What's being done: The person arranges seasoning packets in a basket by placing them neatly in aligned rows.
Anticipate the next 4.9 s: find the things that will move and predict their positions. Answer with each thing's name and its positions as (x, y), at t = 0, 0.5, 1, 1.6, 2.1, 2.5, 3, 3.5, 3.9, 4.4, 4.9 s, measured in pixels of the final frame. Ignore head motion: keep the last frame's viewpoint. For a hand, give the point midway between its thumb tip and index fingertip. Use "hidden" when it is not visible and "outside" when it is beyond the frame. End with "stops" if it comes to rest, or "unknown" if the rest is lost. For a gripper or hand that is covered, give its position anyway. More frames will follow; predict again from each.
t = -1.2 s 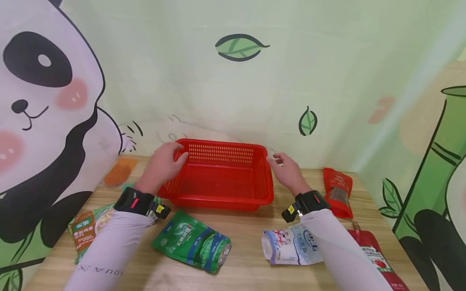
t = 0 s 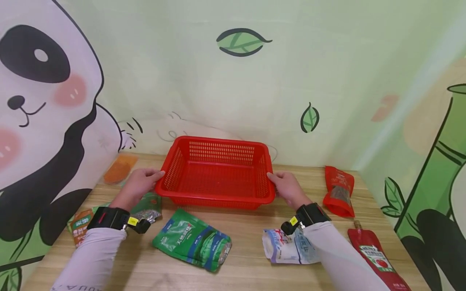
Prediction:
red plastic basket: (218, 173) (220, 173) (229, 174) (244, 175) (250, 176) stops
left hand: (168, 170) (171, 171) (179, 173) (193, 174) (199, 174) (200, 174) (200, 175) (200, 176) (200, 176) (203, 172) (227, 196)
right hand: (261, 173) (264, 173) (273, 174) (288, 174) (294, 174) stops

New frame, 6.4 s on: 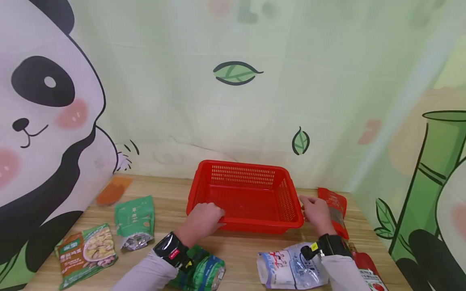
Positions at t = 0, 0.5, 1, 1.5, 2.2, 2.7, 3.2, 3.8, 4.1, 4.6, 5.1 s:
red dried chili packet: (334, 212) (334, 212) (331, 206) (331, 205) (331, 205) (328, 204) (321, 195) (306, 186) (297, 185) (281, 188) (264, 191)
left hand: (223, 216) (222, 217) (223, 217) (222, 217) (222, 217) (222, 217) (222, 217) (222, 219) (222, 219) (227, 216) (244, 210)
right hand: (293, 193) (321, 208) (318, 210) (319, 211) (320, 211) (318, 210) (312, 202) (299, 194) (290, 193) (279, 197) (262, 199)

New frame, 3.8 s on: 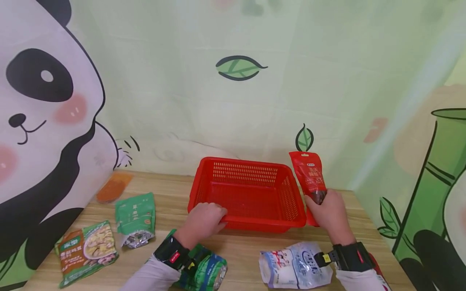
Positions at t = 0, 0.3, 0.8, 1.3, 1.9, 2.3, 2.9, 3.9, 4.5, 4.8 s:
red dried chili packet: (312, 186) (302, 185) (286, 187) (269, 191) (256, 195) (250, 197) (245, 199) (244, 205) (254, 221) (258, 227)
left hand: (224, 217) (224, 217) (229, 215) (246, 209) (258, 206) (257, 199) (255, 198) (249, 200) (256, 215) (260, 222)
right hand: (302, 193) (293, 192) (282, 196) (265, 198) (256, 205) (252, 208) (249, 210) (245, 215) (251, 205) (248, 206)

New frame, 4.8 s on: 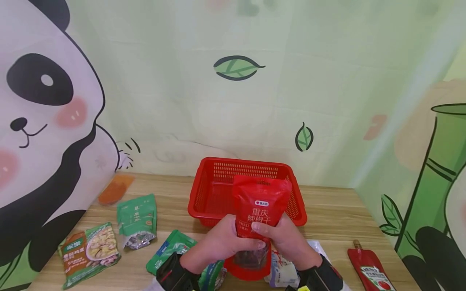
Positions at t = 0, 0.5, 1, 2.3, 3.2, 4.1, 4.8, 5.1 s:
red dried chili packet: (257, 226) (256, 226) (255, 227) (277, 197) (283, 178) (282, 175) (278, 181) (278, 182)
left hand: (260, 221) (258, 222) (257, 223) (235, 217) (223, 217) stops
right hand: (248, 206) (246, 207) (246, 203) (270, 176) (279, 159) (278, 158) (274, 165) (273, 166)

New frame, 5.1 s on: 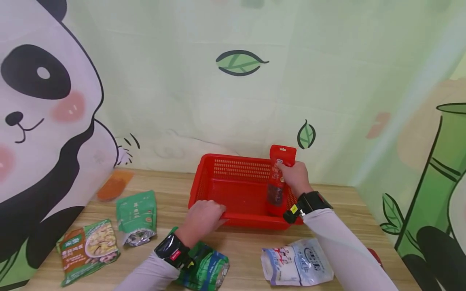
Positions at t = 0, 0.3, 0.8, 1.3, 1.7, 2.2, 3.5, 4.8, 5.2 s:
right hand: (274, 163) (275, 162) (277, 162) (278, 168) (274, 172) (276, 170) (285, 173) (273, 256) (277, 257)

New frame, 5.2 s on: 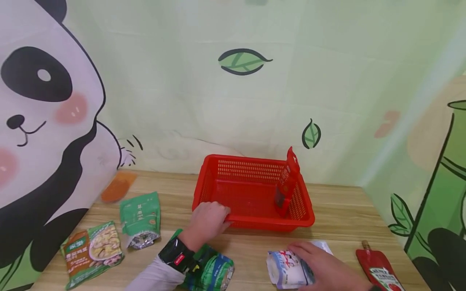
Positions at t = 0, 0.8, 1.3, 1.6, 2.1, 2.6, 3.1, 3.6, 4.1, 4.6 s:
white and blue seasoning pouch: (299, 266) (298, 265) (297, 264) (297, 264) (298, 260) (292, 252) (287, 252) (283, 249) stops
left hand: (226, 215) (227, 216) (227, 216) (227, 216) (227, 216) (233, 214) (259, 230) (262, 236) stops
right hand: (282, 259) (281, 258) (281, 259) (282, 259) (283, 254) (278, 248) (273, 247) (271, 245) stops

